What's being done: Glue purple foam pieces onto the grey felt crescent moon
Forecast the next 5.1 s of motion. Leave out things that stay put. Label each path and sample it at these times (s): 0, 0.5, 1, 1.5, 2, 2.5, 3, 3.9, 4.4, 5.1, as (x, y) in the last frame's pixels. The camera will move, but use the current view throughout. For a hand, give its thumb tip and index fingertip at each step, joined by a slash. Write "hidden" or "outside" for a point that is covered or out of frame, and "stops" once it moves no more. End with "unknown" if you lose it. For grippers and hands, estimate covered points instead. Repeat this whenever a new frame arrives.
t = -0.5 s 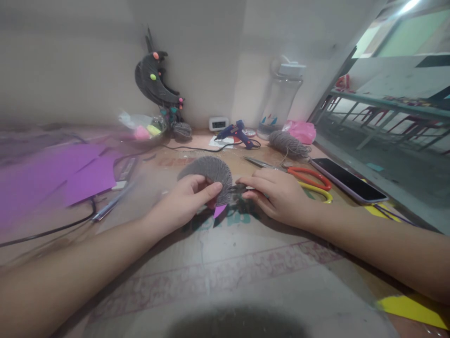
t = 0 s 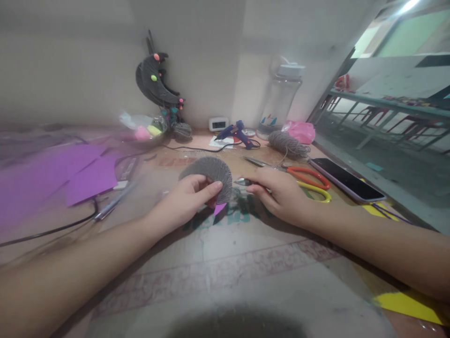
grey yarn-wrapped crescent moon with purple tip: (214, 170) (212, 168) (212, 167) (213, 170) (205, 180) (199, 164) (203, 168) (196, 163) (194, 159) (194, 160)
small pink thread snips: (250, 184) (244, 172) (237, 173) stops
left hand: (225, 183)/(214, 199) (222, 181)/(214, 196) (223, 181)/(213, 198) (226, 184)/(221, 193) (229, 196)/(229, 164) (215, 175)/(215, 166) (218, 175)/(210, 184) (216, 174)/(213, 172) (213, 170)/(205, 179) (211, 168)/(206, 178)
right hand: (248, 187)/(240, 180) (250, 172)/(241, 156) (234, 196)/(234, 201) (232, 180)/(229, 179) (228, 185)/(221, 180) (244, 160)/(241, 165) (237, 180)/(238, 188) (254, 166)/(244, 165) (261, 130)/(255, 132) (244, 139)/(246, 136)

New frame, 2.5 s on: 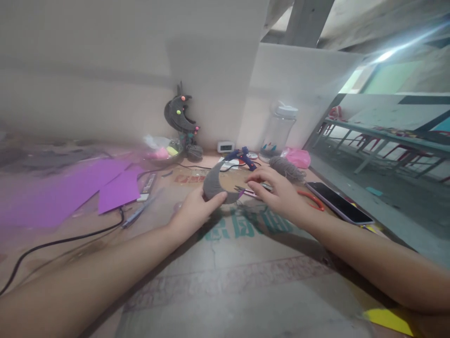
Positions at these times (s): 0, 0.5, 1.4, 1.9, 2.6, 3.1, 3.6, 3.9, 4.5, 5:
blue hot glue gun: (240, 155) (240, 155) (240, 155) (240, 155) (247, 152) (277, 175) (267, 205) stops
left hand: (227, 194)/(225, 186) (229, 194)/(221, 202) (226, 193)/(222, 190) (224, 190)/(217, 197) stops
right hand: (250, 183)/(247, 187) (243, 199)/(244, 206) (258, 187)/(249, 186) (263, 156)/(257, 158) (248, 162)/(250, 159) (264, 182)/(264, 183) (257, 215)/(262, 212) (256, 214)/(264, 212) stops

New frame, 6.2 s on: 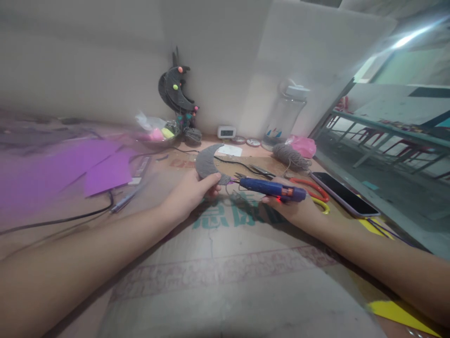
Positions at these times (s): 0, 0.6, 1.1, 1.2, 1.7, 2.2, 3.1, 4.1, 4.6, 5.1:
grey yarn-wrapped crescent moon with purple tip: (205, 163) (206, 164) (206, 163) (207, 165) (212, 167) (214, 171) (218, 168) (217, 164) (220, 168) (221, 169)
blue hot glue gun: (272, 189) (273, 187) (287, 156) (281, 150) (248, 140) (250, 143) stops
left hand: (222, 176)/(218, 181) (223, 176)/(217, 182) (222, 172)/(219, 181) (222, 171)/(219, 179) (224, 176)/(212, 158) (222, 174)/(218, 172) (229, 193)/(226, 180) (231, 193)/(224, 181) (234, 195)/(224, 185) (228, 190)/(227, 185)
right hand: (262, 196)/(272, 198) (260, 192)/(271, 194) (277, 162)/(273, 171) (274, 156)/(271, 163) (245, 146)/(248, 143) (255, 165)/(253, 169) (244, 216)/(240, 219) (265, 187)/(261, 192) (256, 182)/(255, 187) (260, 177)/(252, 171)

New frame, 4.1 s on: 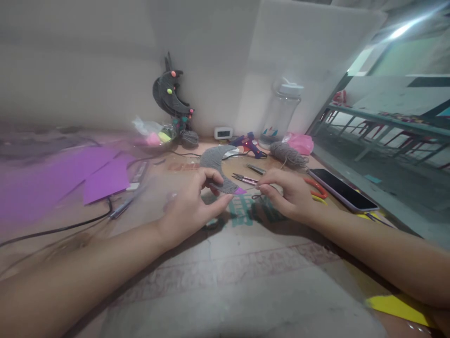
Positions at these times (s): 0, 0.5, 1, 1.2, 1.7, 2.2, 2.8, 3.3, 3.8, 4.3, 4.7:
grey yarn-wrapped crescent moon with purple tip: (212, 166) (215, 170) (216, 170) (215, 169) (221, 170) stops
left hand: (227, 194)/(219, 183) (230, 196)/(220, 187) (223, 191)/(223, 186) (220, 184)/(224, 186) (218, 186)/(227, 183) (232, 202)/(232, 186) (232, 202)/(230, 195) (235, 201)/(230, 193) (237, 202)/(231, 195) stops
right hand: (260, 187)/(257, 192) (252, 182)/(252, 187) (256, 176)/(248, 171) (251, 184)/(242, 181) (239, 200)/(240, 203) (241, 197)/(243, 201) (241, 201)/(242, 204) (243, 193)/(245, 201) (246, 186)/(239, 181) (243, 194)/(241, 198) (245, 186)/(241, 189)

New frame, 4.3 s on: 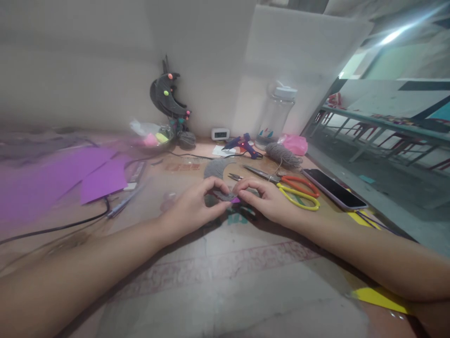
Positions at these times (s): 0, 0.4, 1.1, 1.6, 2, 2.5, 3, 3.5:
grey yarn-wrapped crescent moon with purple tip: (214, 174) (215, 173) (222, 174) (203, 178) (215, 168) (214, 169) (216, 168) (218, 168)
left hand: (228, 202)/(226, 194) (231, 202)/(228, 195) (224, 190)/(218, 157) (216, 187)/(221, 194) (215, 175)/(217, 183) (213, 171)/(213, 186) (216, 177)/(214, 185) (225, 181)/(224, 185)
right hand: (238, 193)/(236, 197) (240, 186)/(236, 189) (238, 177)/(233, 170) (208, 182)/(202, 172) (223, 168)/(220, 164) (222, 169)/(224, 172) (223, 166)/(223, 169) (222, 169)/(221, 174)

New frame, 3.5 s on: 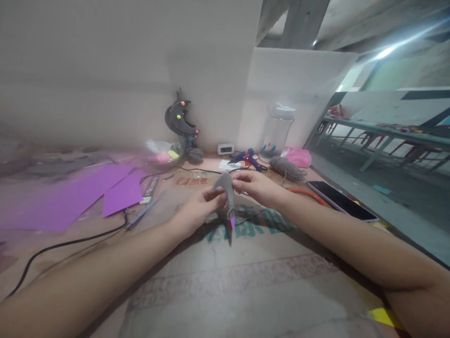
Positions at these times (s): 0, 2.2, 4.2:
grey yarn-wrapped crescent moon with purple tip: (226, 183) hidden (209, 181)
blue hot glue gun: (247, 158) (247, 158) (264, 205)
right hand: (230, 184)/(228, 188) (253, 190)/(250, 189) (257, 215)/(254, 210)

